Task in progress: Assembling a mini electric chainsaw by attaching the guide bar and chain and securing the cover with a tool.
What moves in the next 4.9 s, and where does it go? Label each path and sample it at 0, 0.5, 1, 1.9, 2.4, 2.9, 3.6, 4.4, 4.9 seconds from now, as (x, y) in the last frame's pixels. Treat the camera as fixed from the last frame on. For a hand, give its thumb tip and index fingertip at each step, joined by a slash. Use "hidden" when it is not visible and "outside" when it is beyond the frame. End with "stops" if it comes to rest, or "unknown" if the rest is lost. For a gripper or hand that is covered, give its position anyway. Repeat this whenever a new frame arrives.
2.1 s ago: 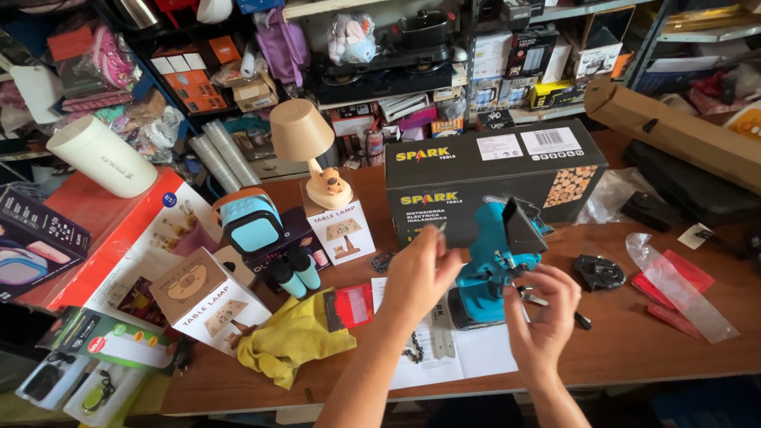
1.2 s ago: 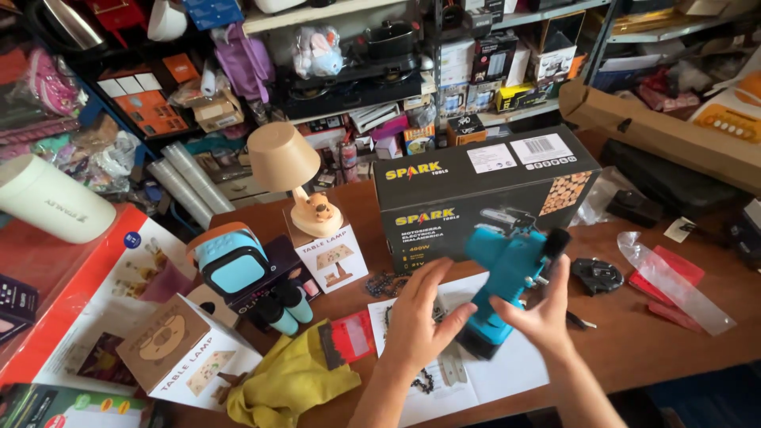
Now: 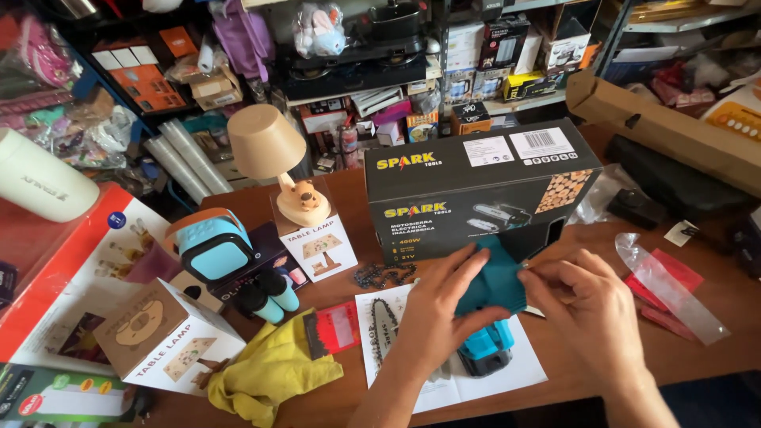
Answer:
teal mini chainsaw body: (490, 297) (483, 301) (494, 299) (525, 305) (526, 312) (514, 318) (516, 324) (521, 320) (521, 314)
left hand: (506, 312)/(485, 253) (502, 273)/(518, 235) (510, 270)/(503, 225) (539, 281)/(541, 275) (536, 276)/(539, 288) (518, 281)/(511, 301) (522, 282)/(509, 293) (514, 319)/(518, 265) (530, 312)/(534, 291)
right hand: (525, 278)/(532, 286) (529, 284)/(530, 283) (539, 292)/(524, 273) (542, 294)/(525, 274) (537, 297)/(520, 278) (527, 298)/(515, 285) (534, 300)/(518, 289) (514, 333)/(537, 302) (524, 346)/(541, 304)

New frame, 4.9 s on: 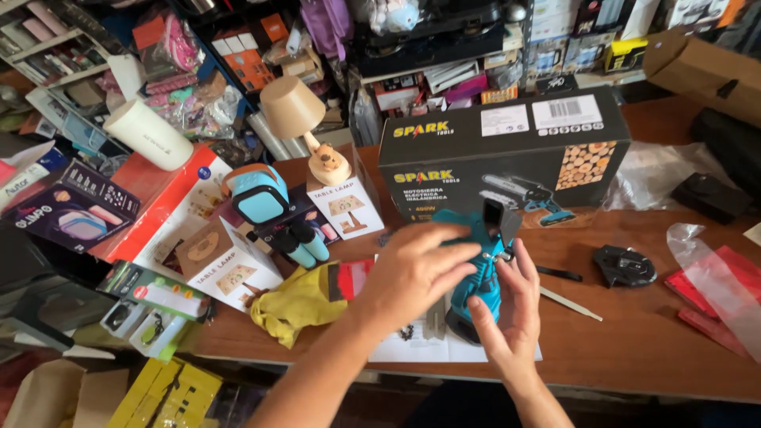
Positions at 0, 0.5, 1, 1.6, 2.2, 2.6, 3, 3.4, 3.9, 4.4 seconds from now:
teal mini chainsaw body: (478, 271) (490, 275) (492, 278) (482, 275) stops
left hand: (473, 265)/(479, 245) (486, 256)/(481, 261) (481, 251)/(471, 262) (495, 254)/(461, 266) (472, 253)/(486, 256) (477, 249)/(480, 254) (496, 263)/(459, 261) (474, 248)/(485, 253) (483, 241)/(470, 257) (468, 247)/(490, 251)
right hand: (476, 301)/(499, 264) (497, 301)/(501, 266) (499, 300)/(501, 269) (497, 293)/(496, 269) stops

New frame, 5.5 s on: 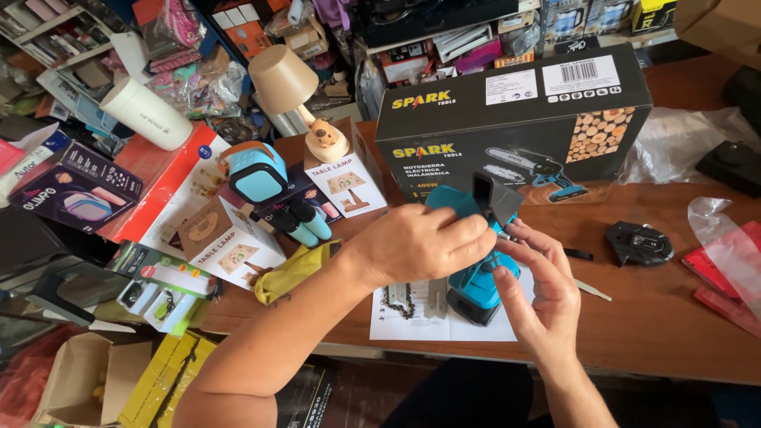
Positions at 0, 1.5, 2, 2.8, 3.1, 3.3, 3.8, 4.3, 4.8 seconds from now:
left hand: (477, 231)/(486, 235) (496, 243)/(458, 245) (472, 243)/(488, 241) (490, 262)/(451, 240) (467, 236)/(480, 241) (472, 233)/(473, 243) (478, 248)/(485, 238) (497, 259)/(452, 250) (482, 243)/(480, 245)
right hand: (500, 268)/(497, 245) (495, 247)/(501, 255) (502, 249)/(506, 254) stops

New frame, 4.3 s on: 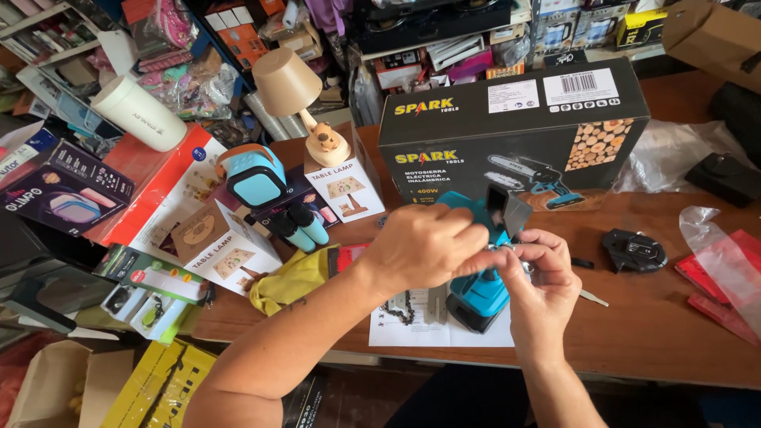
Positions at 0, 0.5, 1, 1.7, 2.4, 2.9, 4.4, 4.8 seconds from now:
teal mini chainsaw body: (484, 264) (481, 263) (485, 254) stops
left hand: (505, 257)/(458, 249) (488, 241)/(487, 244) (488, 244)/(504, 239) (492, 246)/(498, 230) (507, 242)/(468, 244) (485, 240)/(504, 234) (506, 248)/(461, 245) (488, 231)/(473, 242)

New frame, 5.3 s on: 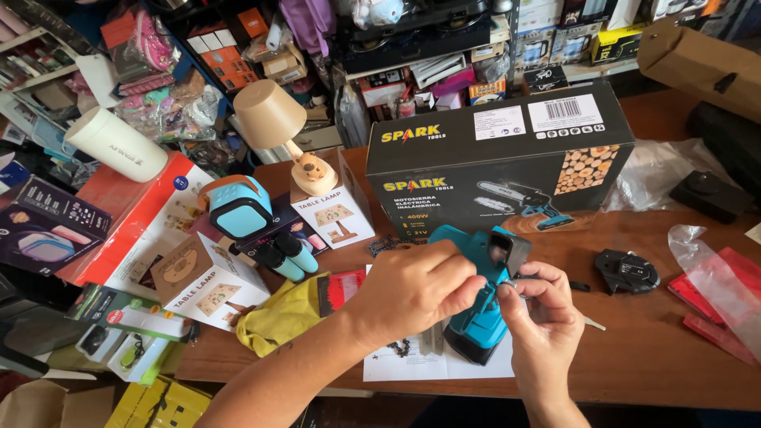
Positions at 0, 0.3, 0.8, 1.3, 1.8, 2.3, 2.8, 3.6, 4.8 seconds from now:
teal mini chainsaw body: (479, 294) (479, 294) (478, 294) (477, 294) (479, 288) (477, 278) stops
small silver screw: hidden (463, 294) (455, 299) (455, 301) (465, 290) (479, 272) (481, 269) hidden hidden
left hand: (481, 278)/(457, 281) (458, 282)/(450, 284) (450, 287)/(441, 288) (451, 291)/(441, 290) (465, 297)/(455, 285) (473, 285)/(469, 267) (476, 273)/(470, 264) (486, 266)/(476, 271) (480, 279)/(487, 272)

